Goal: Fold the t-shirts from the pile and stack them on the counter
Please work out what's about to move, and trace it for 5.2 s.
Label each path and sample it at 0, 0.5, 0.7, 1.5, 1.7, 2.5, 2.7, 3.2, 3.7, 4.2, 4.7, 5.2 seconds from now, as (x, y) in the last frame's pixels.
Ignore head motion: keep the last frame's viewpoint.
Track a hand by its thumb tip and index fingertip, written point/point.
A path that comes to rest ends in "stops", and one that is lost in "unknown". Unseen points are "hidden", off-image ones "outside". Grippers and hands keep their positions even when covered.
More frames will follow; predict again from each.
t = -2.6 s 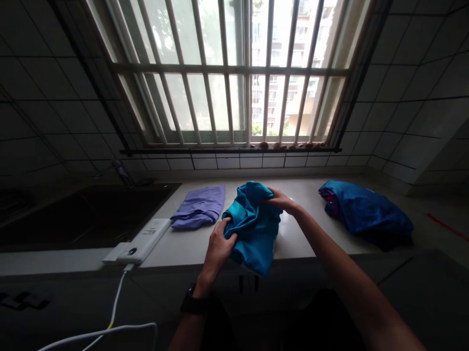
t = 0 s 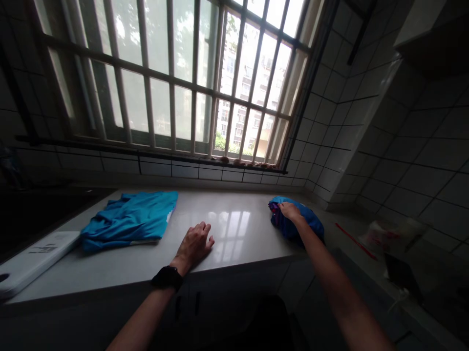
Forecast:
blue marathon t-shirt: hidden hidden (242, 190) (221, 232) (225, 227) (233, 241) (232, 238) (235, 244) (231, 232) (229, 229) stops
left hand: (210, 236)/(211, 235) (209, 236)/(209, 234) (211, 236)/(210, 231) (210, 237)/(207, 228) (208, 236)/(206, 234) (209, 238)/(211, 233) (199, 232)/(201, 232) (206, 233)/(206, 231) (204, 231)/(199, 226) (189, 228)/(189, 227) (212, 240)/(214, 230) (205, 229)/(207, 229)

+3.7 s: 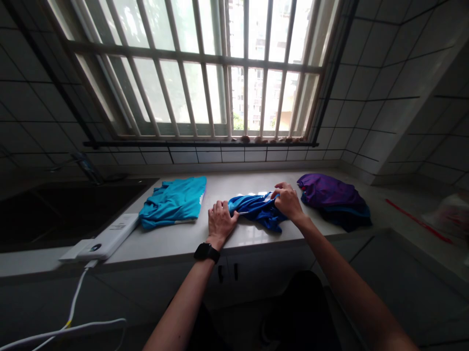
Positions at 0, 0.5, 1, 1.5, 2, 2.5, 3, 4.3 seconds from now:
blue marathon t-shirt: (258, 211) (256, 208) (254, 209) (254, 209) (255, 210) (255, 212) (255, 213) (242, 240)
left hand: (232, 210)/(227, 205) (219, 208)/(219, 207) (241, 218)/(241, 209) (233, 208)/(235, 208) (242, 217)/(241, 210) (235, 217)/(237, 216) (254, 234)/(253, 240) (248, 185)/(239, 188)
right hand: (277, 199)/(270, 200) (285, 199)/(280, 186) (271, 210)/(268, 207) (269, 211)/(265, 207) (268, 210)/(268, 213) (271, 214)/(270, 213) (266, 194)/(269, 193) (253, 228)/(251, 217)

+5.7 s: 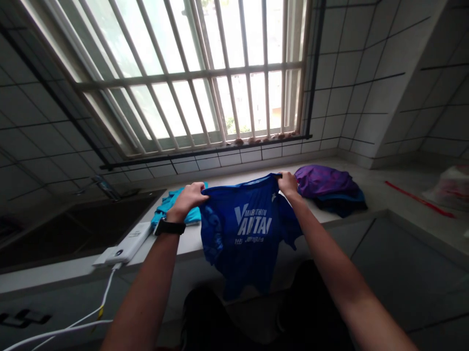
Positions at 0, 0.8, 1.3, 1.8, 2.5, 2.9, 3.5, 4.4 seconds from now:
left hand: (205, 197)/(204, 195) (212, 197)/(207, 192) (241, 210)/(240, 203) stops
right hand: (277, 178)/(274, 176) (263, 198)/(260, 193) (264, 193)/(259, 191) (283, 192)/(281, 187) (265, 201)/(265, 194) (265, 201)/(266, 195) unknown

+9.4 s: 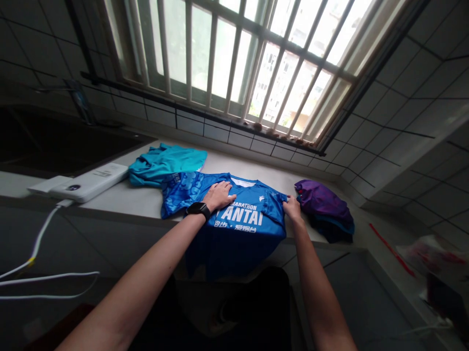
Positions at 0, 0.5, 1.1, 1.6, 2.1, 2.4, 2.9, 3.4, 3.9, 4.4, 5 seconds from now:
left hand: (235, 195)/(233, 187) (234, 195)/(232, 186) (235, 195)/(233, 187) (235, 195)/(233, 187) (234, 195)/(231, 186) (233, 195)/(231, 187) (182, 179)/(178, 173) (185, 197)/(173, 192) (183, 191)/(180, 188) (197, 171)/(192, 167) (212, 188)/(219, 182)
right hand: (285, 202)/(287, 197) (270, 205)/(268, 199) (272, 211)/(265, 212) (271, 203)/(267, 198) (264, 201)/(263, 193) (260, 202)/(259, 196) stops

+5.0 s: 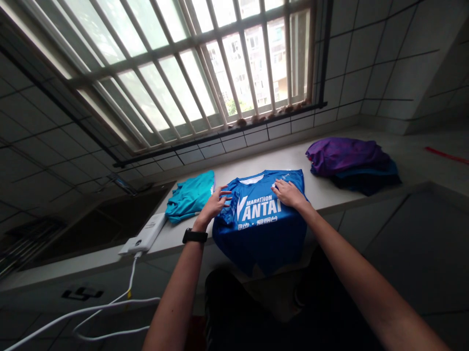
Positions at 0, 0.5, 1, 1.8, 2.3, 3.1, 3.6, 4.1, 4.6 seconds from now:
blue marathon t-shirt: (258, 218) (258, 218) (257, 218) (258, 217) (259, 223) (256, 208) (262, 204) stops
left hand: (225, 198)/(229, 190) (220, 200)/(221, 202) (216, 198)/(216, 199) (225, 198)/(224, 196) (226, 198)/(222, 191) (221, 174)/(223, 172) (222, 167)/(225, 166) (225, 227)/(235, 221) (222, 207)/(231, 204)
right hand: (272, 189)/(271, 184) (272, 189)/(271, 184) (272, 189)/(271, 184) (275, 186)/(272, 184) (281, 183)/(285, 177) (278, 165)/(276, 165) (277, 160)/(274, 159) (300, 200)/(298, 204) (292, 189)/(283, 192)

